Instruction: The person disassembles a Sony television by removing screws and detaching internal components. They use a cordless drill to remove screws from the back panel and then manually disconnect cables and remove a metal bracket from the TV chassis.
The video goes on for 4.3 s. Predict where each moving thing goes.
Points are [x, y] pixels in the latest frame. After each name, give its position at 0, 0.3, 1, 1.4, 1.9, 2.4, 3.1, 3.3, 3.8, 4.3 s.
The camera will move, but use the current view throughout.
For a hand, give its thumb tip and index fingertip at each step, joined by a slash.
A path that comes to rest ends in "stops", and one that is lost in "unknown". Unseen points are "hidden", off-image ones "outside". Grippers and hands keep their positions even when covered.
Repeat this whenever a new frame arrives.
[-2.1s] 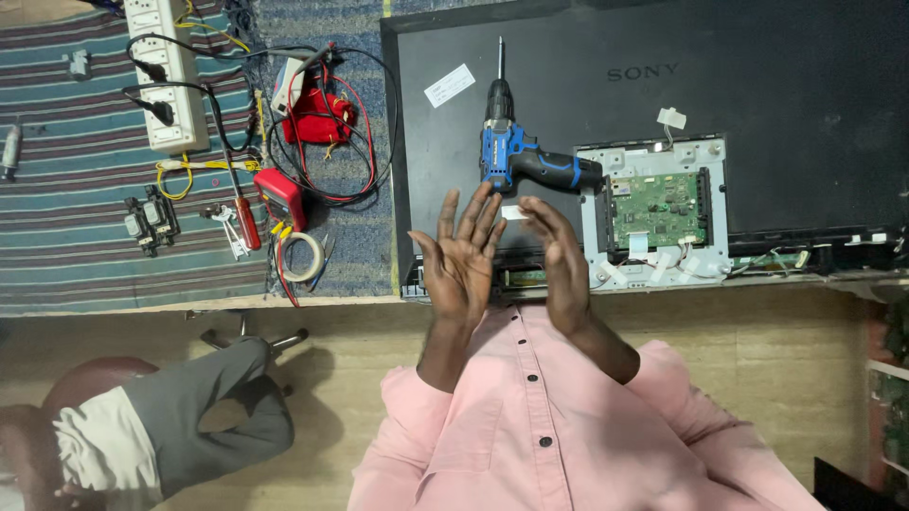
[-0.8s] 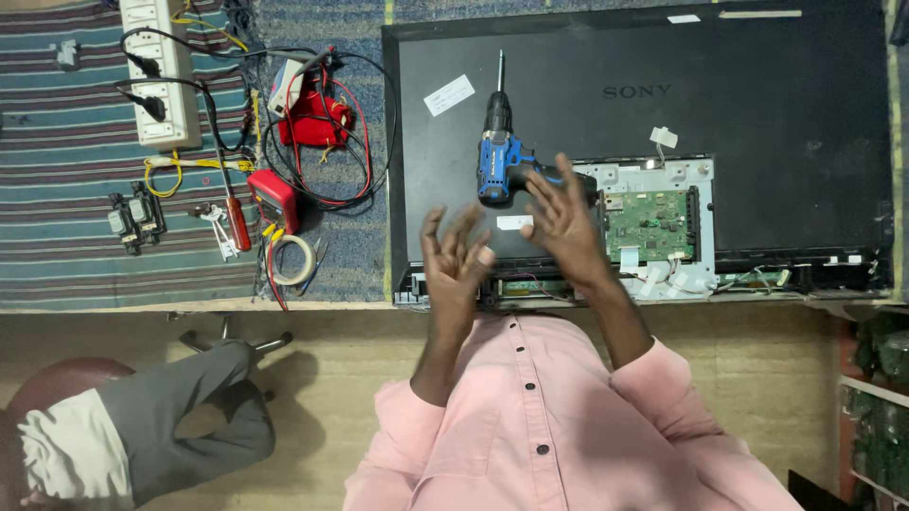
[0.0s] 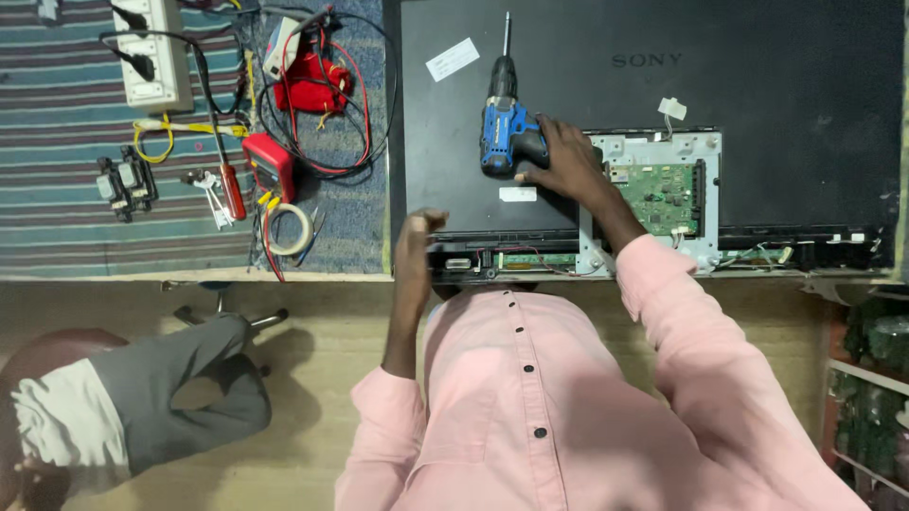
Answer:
left hand: [417, 221]/[439, 219] [461, 260]/[458, 254] [469, 262]/[465, 257] stops
right hand: [525, 174]/[542, 111] [516, 179]/[516, 156] [492, 263]/[482, 261] [488, 266]/[479, 264] [497, 256]/[490, 252] [489, 265]/[491, 253] [494, 262]/[484, 251] [500, 258]/[486, 257] stops

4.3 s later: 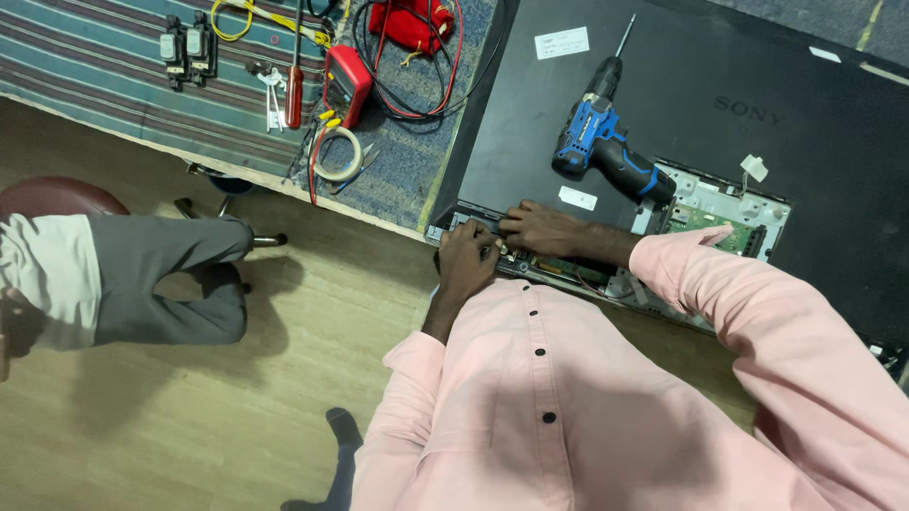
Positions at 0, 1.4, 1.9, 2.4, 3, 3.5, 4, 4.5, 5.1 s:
small black TV speaker with metal magnet: [493, 248] [493, 248] [493, 248] [491, 260] [494, 276] [499, 276] [503, 277] [516, 277] [509, 269]
left hand: [499, 245]/[496, 242] [502, 251]/[497, 247] [500, 249]/[497, 245] [478, 250]/[472, 235] [477, 291]/[474, 268] [485, 300]/[475, 277] [488, 296]/[476, 269] [504, 280]/[499, 259] [501, 300]/[503, 268]
right hand: [519, 252]/[513, 248] [538, 255]/[515, 253] [535, 253]/[519, 250] [538, 265]/[513, 248] [508, 313]/[519, 284] [518, 301]/[527, 282] [519, 300]/[531, 284] [535, 302]/[544, 288] [536, 267]/[537, 250]

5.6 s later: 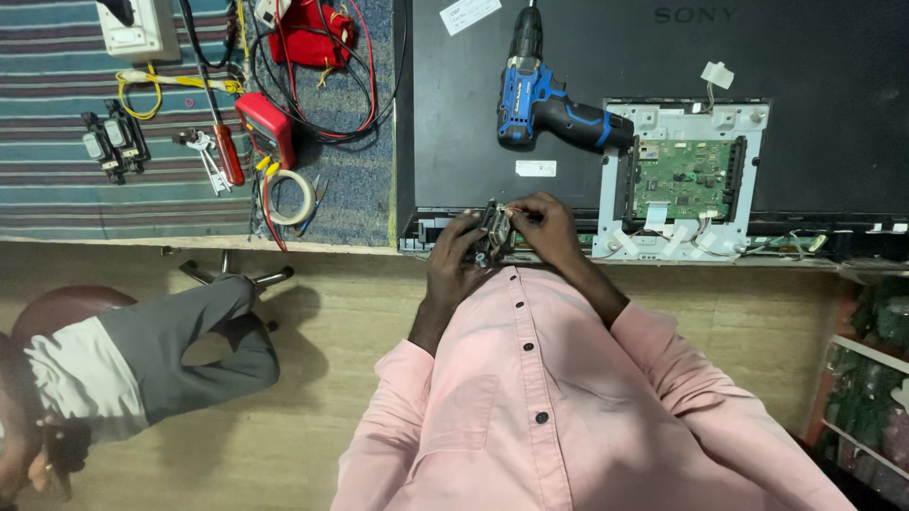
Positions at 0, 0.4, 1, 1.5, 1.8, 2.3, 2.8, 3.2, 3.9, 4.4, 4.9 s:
left hand: [502, 264]/[481, 231] [503, 263]/[486, 232] [502, 262]/[487, 231] [502, 262]/[489, 232] [503, 261]/[490, 230] [503, 258]/[491, 230] [502, 261]/[490, 230] [497, 252]/[487, 220] [487, 247]/[490, 213] [497, 250]/[492, 216] [501, 254]/[491, 216]

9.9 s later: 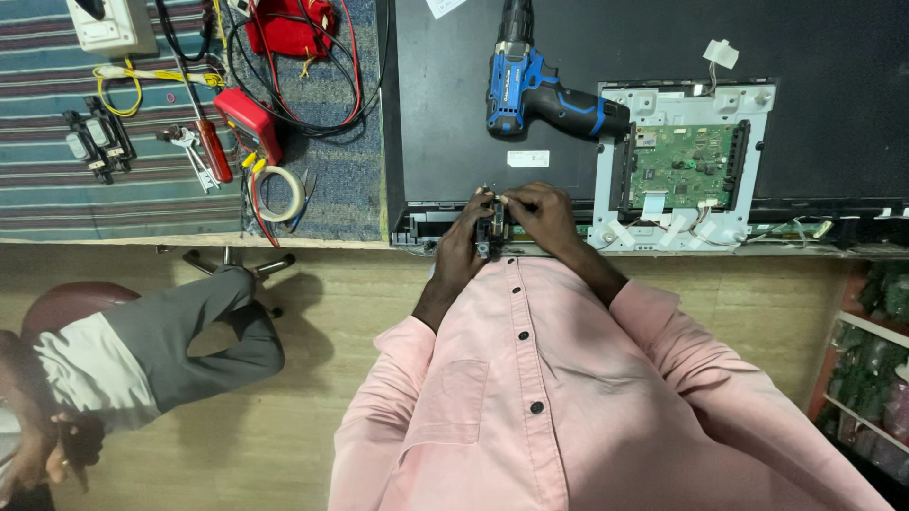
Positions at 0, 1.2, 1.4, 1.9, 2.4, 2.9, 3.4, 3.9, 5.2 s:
left hand: [503, 249]/[491, 210] [501, 246]/[488, 209] [501, 244]/[488, 209] [500, 245]/[488, 208] [498, 240]/[486, 206] [489, 231]/[488, 196] [482, 217]/[492, 178] [478, 222]/[487, 184] [489, 241]/[479, 210]

